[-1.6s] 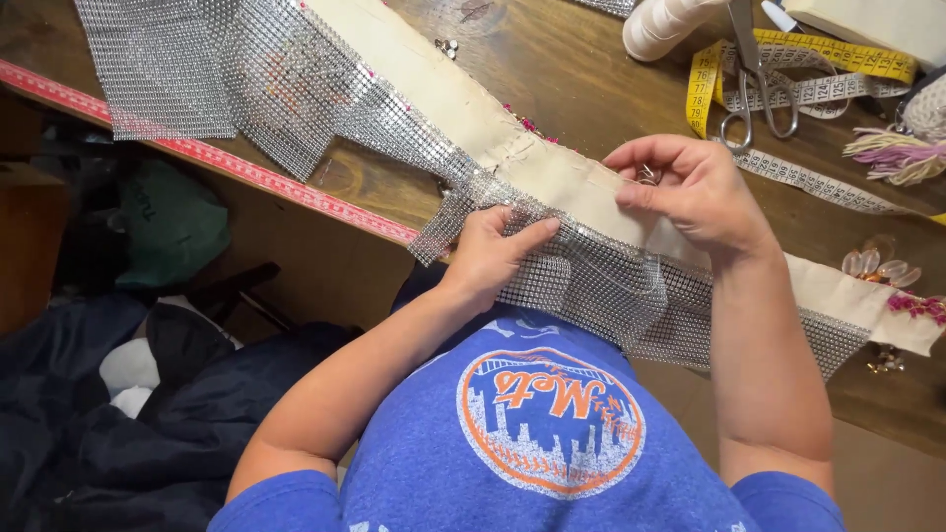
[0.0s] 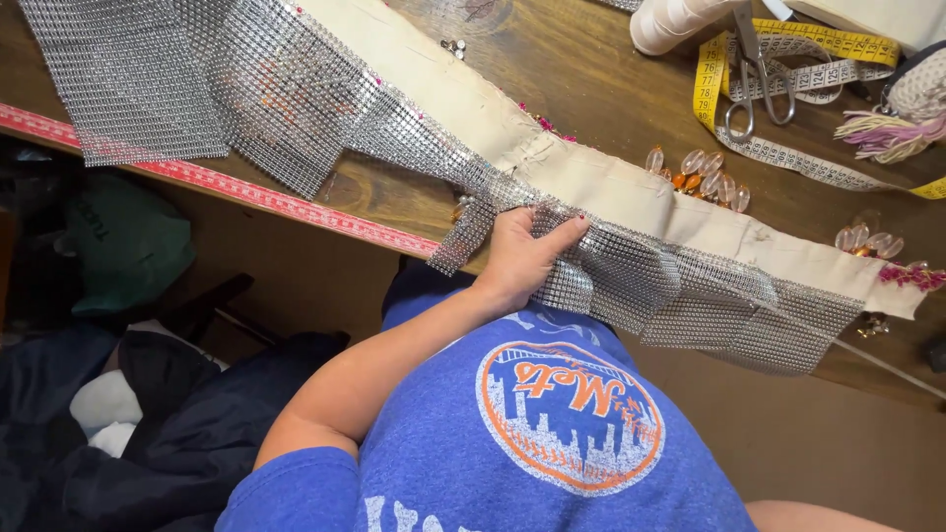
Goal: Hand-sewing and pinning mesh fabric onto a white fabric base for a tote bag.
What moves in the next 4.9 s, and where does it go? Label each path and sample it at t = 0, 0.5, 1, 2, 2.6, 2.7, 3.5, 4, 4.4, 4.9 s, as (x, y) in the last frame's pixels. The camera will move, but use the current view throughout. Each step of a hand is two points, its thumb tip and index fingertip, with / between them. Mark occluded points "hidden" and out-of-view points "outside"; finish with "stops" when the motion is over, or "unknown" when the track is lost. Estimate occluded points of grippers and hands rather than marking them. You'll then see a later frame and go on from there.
white fabric strip with silver mesh pinned on: (529, 183) (526, 186) (522, 187) (519, 189) (517, 185) (517, 186) (515, 185) (516, 185) (513, 182) (509, 182)
sewing needle with white thread: hidden hidden (884, 422) (604, 235) (602, 232) (604, 232) (608, 234) (600, 230) stops
left hand: (595, 218)/(582, 223) (589, 217)/(580, 222) (580, 217)/(575, 216) (593, 212)/(578, 227) (589, 211)/(577, 224) (588, 210)/(576, 222) (582, 211)/(574, 219) (583, 213)/(574, 222) (584, 213)/(573, 222) (576, 211)/(565, 218)

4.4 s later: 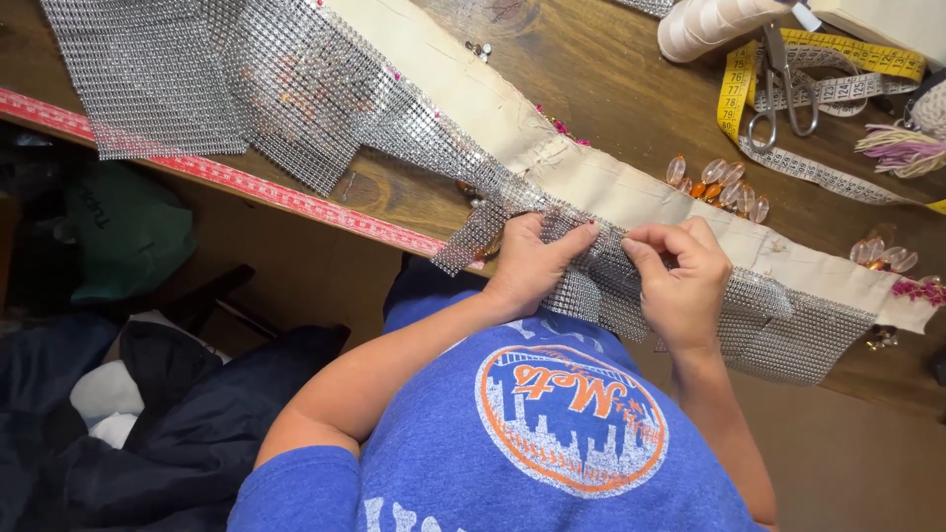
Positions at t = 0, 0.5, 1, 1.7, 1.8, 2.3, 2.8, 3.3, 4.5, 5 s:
sewing needle with white thread: (619, 235) (618, 233) (618, 236) (618, 238) (616, 237) (618, 240) (611, 236) (610, 237) (585, 233) (581, 223)
left hand: (608, 219)/(596, 227) (600, 217)/(588, 223) (612, 217)/(589, 224) (610, 221)/(592, 227) (608, 222)/(590, 228) (608, 224)/(590, 230) (615, 227)/(591, 235) (617, 227)/(589, 236) (586, 235)/(571, 234) (577, 242)/(557, 246)
right hand: (629, 237)/(632, 236) (623, 235)/(628, 231) (620, 237)/(627, 233) (621, 238)/(630, 229) (621, 238)/(628, 231) (618, 240)/(627, 236) (610, 237)/(618, 233) (609, 237)/(617, 233) (568, 227)/(601, 227) (571, 241)/(599, 231)

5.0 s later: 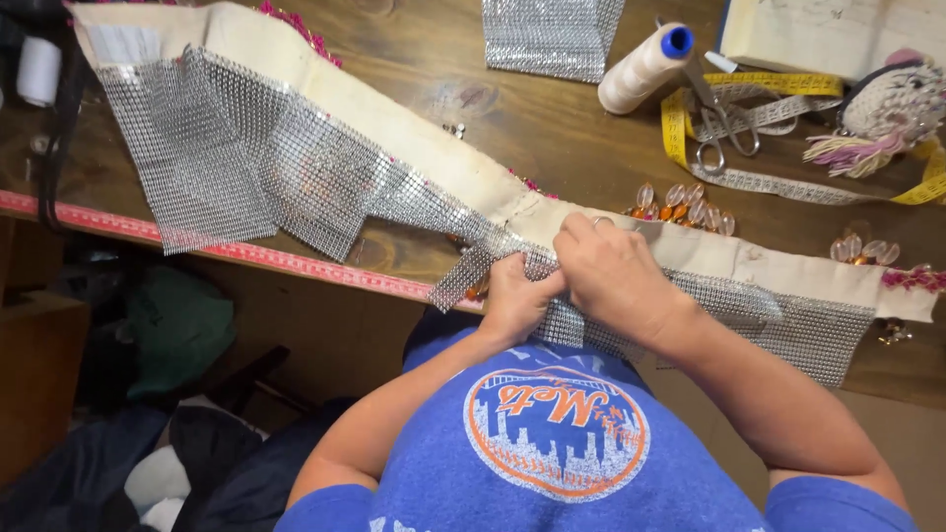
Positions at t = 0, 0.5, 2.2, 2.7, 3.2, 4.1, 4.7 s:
sewing needle with white thread: (557, 257) (579, 259) (735, 317) (711, 318) (693, 319) (589, 266) (588, 272)
left hand: (560, 275)/(543, 281) (567, 269)/(549, 275) (573, 266)/(556, 261) (582, 261)/(551, 267) (575, 263)/(552, 268) (572, 263)/(550, 268) (567, 262)/(555, 266)
right hand: (552, 273)/(574, 262) (590, 262)/(587, 254) (873, 298)/(770, 272) unknown

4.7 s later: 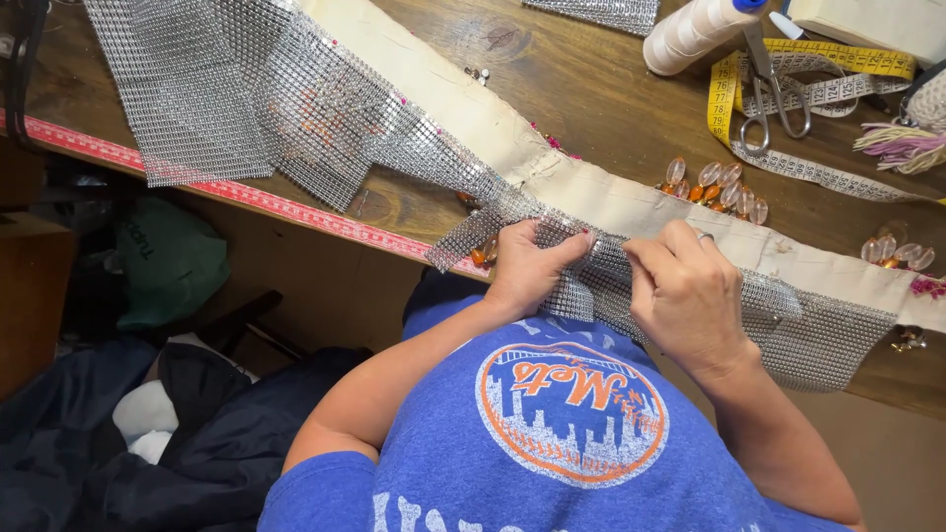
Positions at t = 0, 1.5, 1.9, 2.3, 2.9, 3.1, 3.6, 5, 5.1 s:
sewing needle with white thread: (619, 244) (613, 239) (610, 237) (612, 237) (609, 237) (608, 235) (609, 235) (587, 228) (585, 227)
right hand: (634, 249)/(630, 254) (627, 243)/(622, 242) (615, 240)/(617, 234) (615, 240)/(618, 235) (609, 238)/(613, 234) (612, 237)/(616, 235) (612, 236)/(616, 232) (593, 228)/(590, 219) (597, 228)/(590, 221)

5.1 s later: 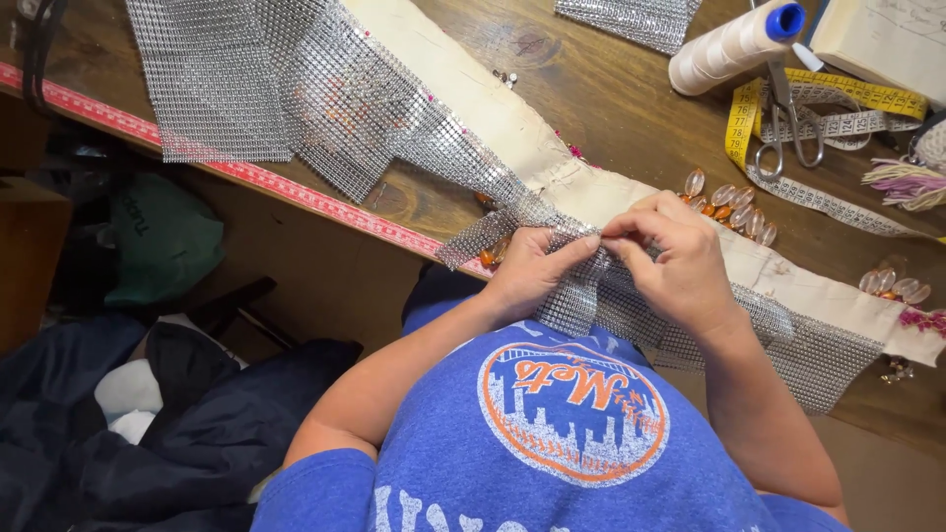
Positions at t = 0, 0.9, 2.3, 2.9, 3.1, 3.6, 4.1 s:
sewing needle with white thread: (599, 236) (595, 233) hidden (633, 246) (632, 243) (622, 242) (594, 227)
left hand: (595, 243)/(596, 247) (580, 233)/(588, 246) (600, 234)/(589, 249) (608, 224)/(602, 239) (609, 226)/(603, 240) (611, 234)/(604, 236) (603, 234)/(597, 230)

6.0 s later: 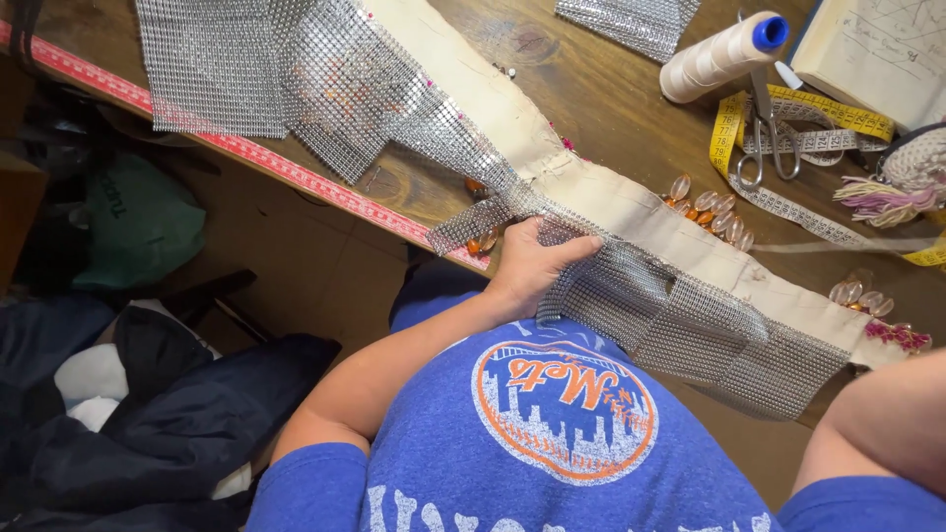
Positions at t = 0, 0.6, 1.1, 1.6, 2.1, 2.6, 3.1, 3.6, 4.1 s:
sewing needle with white thread: hidden hidden hidden hidden (624, 249) (614, 244) (618, 248) (607, 247) (604, 247)
left hand: (604, 242)/(586, 232) (602, 242)/(584, 238) (596, 238)/(587, 233) (587, 222)/(583, 235) (587, 223)/(589, 236) (593, 227)/(591, 237) (593, 228)/(588, 236) stops

